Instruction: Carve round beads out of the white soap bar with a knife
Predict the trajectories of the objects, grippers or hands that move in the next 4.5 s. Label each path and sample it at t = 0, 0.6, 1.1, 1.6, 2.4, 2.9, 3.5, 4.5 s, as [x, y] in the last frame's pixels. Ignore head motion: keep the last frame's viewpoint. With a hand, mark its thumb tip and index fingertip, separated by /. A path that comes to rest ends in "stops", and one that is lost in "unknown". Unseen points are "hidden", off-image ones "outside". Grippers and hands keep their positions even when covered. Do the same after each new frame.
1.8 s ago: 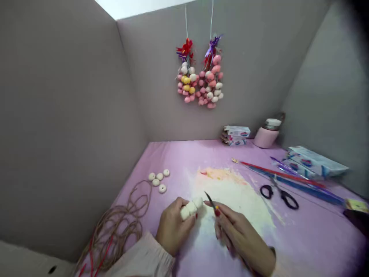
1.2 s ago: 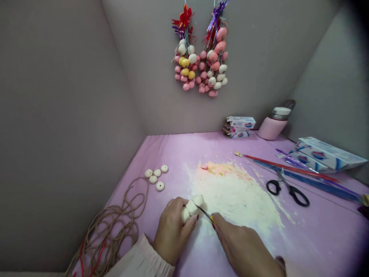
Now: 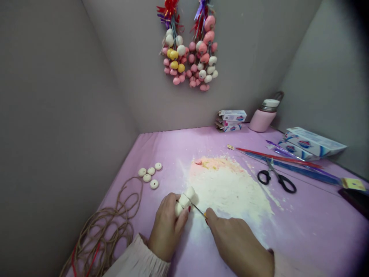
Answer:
yellow utility knife: [205, 216] [206, 214] [206, 216] [206, 213] [205, 212] [210, 210] [206, 212] [207, 214]
left hand: [186, 207]/[186, 204] [188, 207]/[187, 205] [189, 208]/[187, 205] [192, 211]/[189, 205] [193, 214]/[191, 205] [191, 210]/[189, 204] stops
right hand: [223, 227]/[211, 224] [223, 225]/[212, 222] [226, 228]/[215, 226] [212, 218]/[213, 222] stops

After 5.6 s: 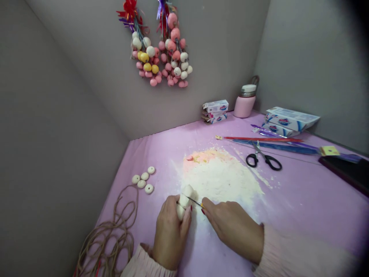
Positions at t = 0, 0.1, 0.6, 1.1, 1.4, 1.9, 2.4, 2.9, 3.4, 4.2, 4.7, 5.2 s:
right hand: [206, 210]/[209, 215] [207, 210]/[210, 216] [204, 206]/[203, 207] [206, 210]/[208, 214] [219, 216]/[210, 214] [205, 208]/[206, 210] [215, 212]/[206, 211] [220, 215]/[212, 214] [211, 207]/[212, 210] [222, 215]/[214, 216] [207, 206]/[209, 208] [211, 210]/[210, 213]

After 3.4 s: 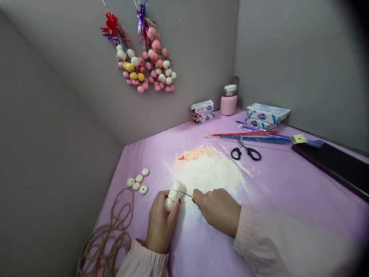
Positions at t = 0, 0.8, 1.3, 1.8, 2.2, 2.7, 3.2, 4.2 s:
right hand: [199, 199]/[200, 201] [208, 205]/[201, 207] [194, 199]/[198, 200] [199, 202]/[199, 205] [208, 206]/[203, 209] [195, 200]/[199, 203] [196, 198]/[198, 200] [208, 203]/[201, 203]

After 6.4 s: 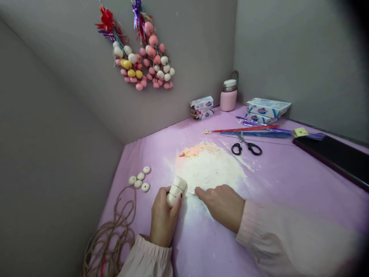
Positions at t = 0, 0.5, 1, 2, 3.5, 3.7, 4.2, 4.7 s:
right hand: [212, 198]/[204, 199] [207, 197]/[201, 198] [202, 194]/[200, 195] [210, 197]/[205, 198] [197, 196]/[199, 198] [200, 196]/[200, 198] [208, 201]/[200, 201] [205, 198]/[202, 201]

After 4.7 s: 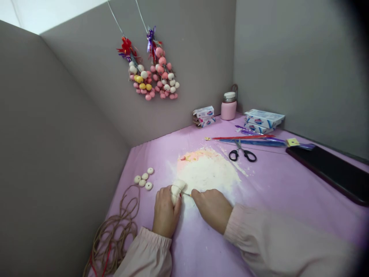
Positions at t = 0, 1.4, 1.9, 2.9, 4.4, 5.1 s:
white soap bar: [177, 191] [177, 191] [175, 188] [175, 189] [157, 195] [175, 198]
yellow utility knife: [191, 195] [193, 197] [206, 182] [213, 174] [210, 177] [210, 178]
left hand: [179, 196]/[177, 189] [175, 197]/[175, 186] [174, 195]/[171, 183] [171, 193]/[167, 184] [154, 196]/[159, 192] [180, 201]/[175, 192]
right hand: [201, 198]/[199, 200] [204, 200]/[201, 202] [205, 185]/[201, 185] [214, 185]/[215, 188] [213, 188]/[214, 192] [212, 190]/[212, 193]

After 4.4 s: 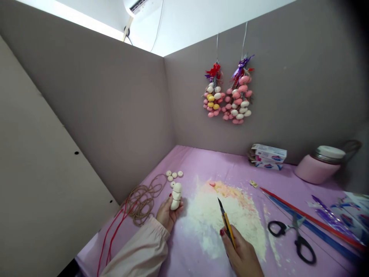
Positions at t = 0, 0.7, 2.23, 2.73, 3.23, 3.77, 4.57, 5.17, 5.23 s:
white soap bar: [176, 197] [186, 212] [173, 218] [163, 219] [153, 220] [142, 221] stops
yellow utility knife: [227, 223] [226, 224] [233, 230] outside [161, 270] [194, 215] [190, 213] [229, 255] outside
left hand: [173, 196]/[178, 196] [188, 218]/[188, 207] [169, 202]/[173, 203] unknown
right hand: [222, 235]/[222, 238] [221, 236]/[220, 237] [228, 233]/[224, 240] outside [168, 257]/[164, 248] [182, 215]/[180, 209] [182, 212]/[178, 211] [221, 255]/[212, 244] outside/[200, 271]

